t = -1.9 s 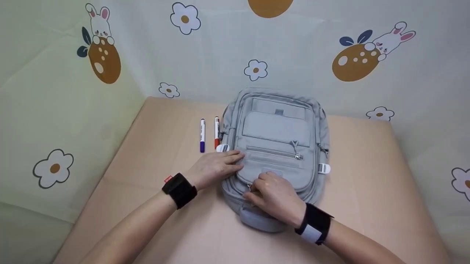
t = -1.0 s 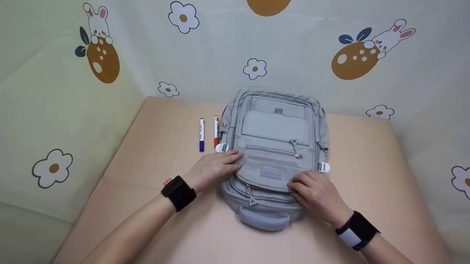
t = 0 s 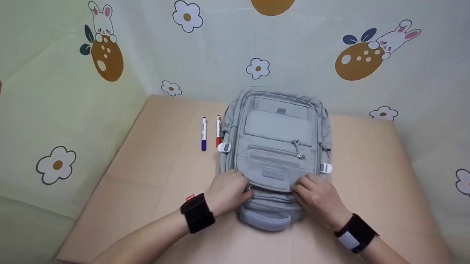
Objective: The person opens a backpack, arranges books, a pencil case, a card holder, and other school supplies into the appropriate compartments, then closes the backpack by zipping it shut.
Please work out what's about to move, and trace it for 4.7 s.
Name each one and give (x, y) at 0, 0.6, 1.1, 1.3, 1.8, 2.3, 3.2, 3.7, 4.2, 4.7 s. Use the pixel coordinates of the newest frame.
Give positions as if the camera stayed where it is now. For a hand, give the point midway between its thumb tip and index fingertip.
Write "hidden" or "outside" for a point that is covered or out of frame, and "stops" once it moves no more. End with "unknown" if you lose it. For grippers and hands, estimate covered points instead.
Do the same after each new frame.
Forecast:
left hand: (243, 192) (238, 184) (229, 169) (227, 171) (229, 171) (229, 170) (229, 143) (231, 139) (240, 169) (243, 170)
right hand: (289, 190) (291, 191) (291, 190) (288, 190) (260, 186) (255, 181) (258, 182) (261, 182) (285, 187) (303, 183)

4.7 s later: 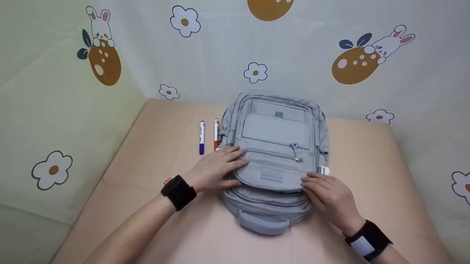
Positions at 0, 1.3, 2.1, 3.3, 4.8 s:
purple-capped marker: (202, 138) (202, 138) (202, 138) (202, 138) (250, 159)
left hand: (241, 174) (248, 127) (243, 129) (200, 141) (237, 169)
right hand: (301, 187) (302, 147) (302, 141) (300, 141) (299, 135)

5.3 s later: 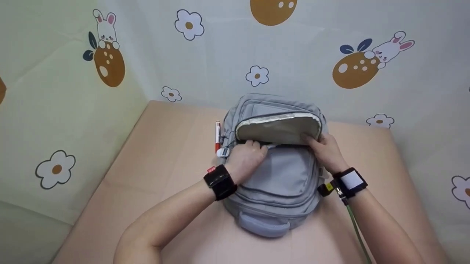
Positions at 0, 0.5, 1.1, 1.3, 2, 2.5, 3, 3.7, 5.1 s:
purple-capped marker: (269, 147) (265, 146) (259, 145) (252, 148) stops
red-capped marker: (217, 137) (217, 137) (217, 137) (217, 137) (217, 137) (218, 134) (214, 131) (196, 131) (279, 148)
left hand: (255, 154) (256, 151) (243, 153) (233, 153) (207, 141) (211, 142) (204, 142) (187, 144) (266, 156)

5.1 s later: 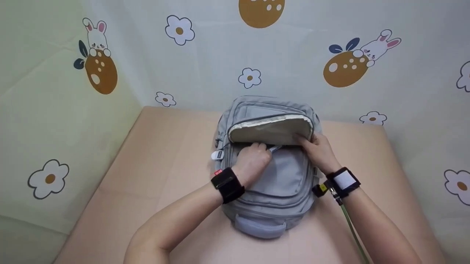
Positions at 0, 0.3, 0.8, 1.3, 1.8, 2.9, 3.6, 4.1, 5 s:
red-capped marker: (273, 149) (275, 147) (269, 152) (265, 156) (265, 156) hidden hidden hidden hidden
left hand: (261, 158) (265, 156) (257, 157) (230, 137) (230, 150) (228, 161) (232, 168) (224, 151) (224, 148)
right hand: (293, 136) (293, 135) (293, 136) (292, 137) (292, 145) (297, 165) (290, 175) (290, 169) (232, 148)

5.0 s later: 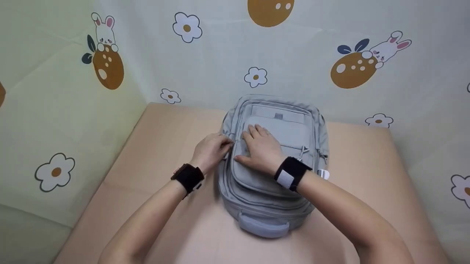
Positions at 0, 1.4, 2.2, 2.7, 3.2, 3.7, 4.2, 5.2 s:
left hand: (229, 146) (226, 161) (226, 162) (224, 164) (224, 174) (227, 182) stops
right hand: (237, 147) (237, 148) (250, 161) stops

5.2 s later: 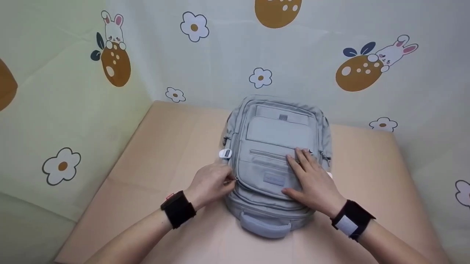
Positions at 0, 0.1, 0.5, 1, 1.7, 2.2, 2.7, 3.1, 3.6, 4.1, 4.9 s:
left hand: (230, 183) (231, 185) (240, 192) (242, 193) (242, 195) (246, 197) (259, 200) (259, 199) (258, 200) (271, 202) (263, 192)

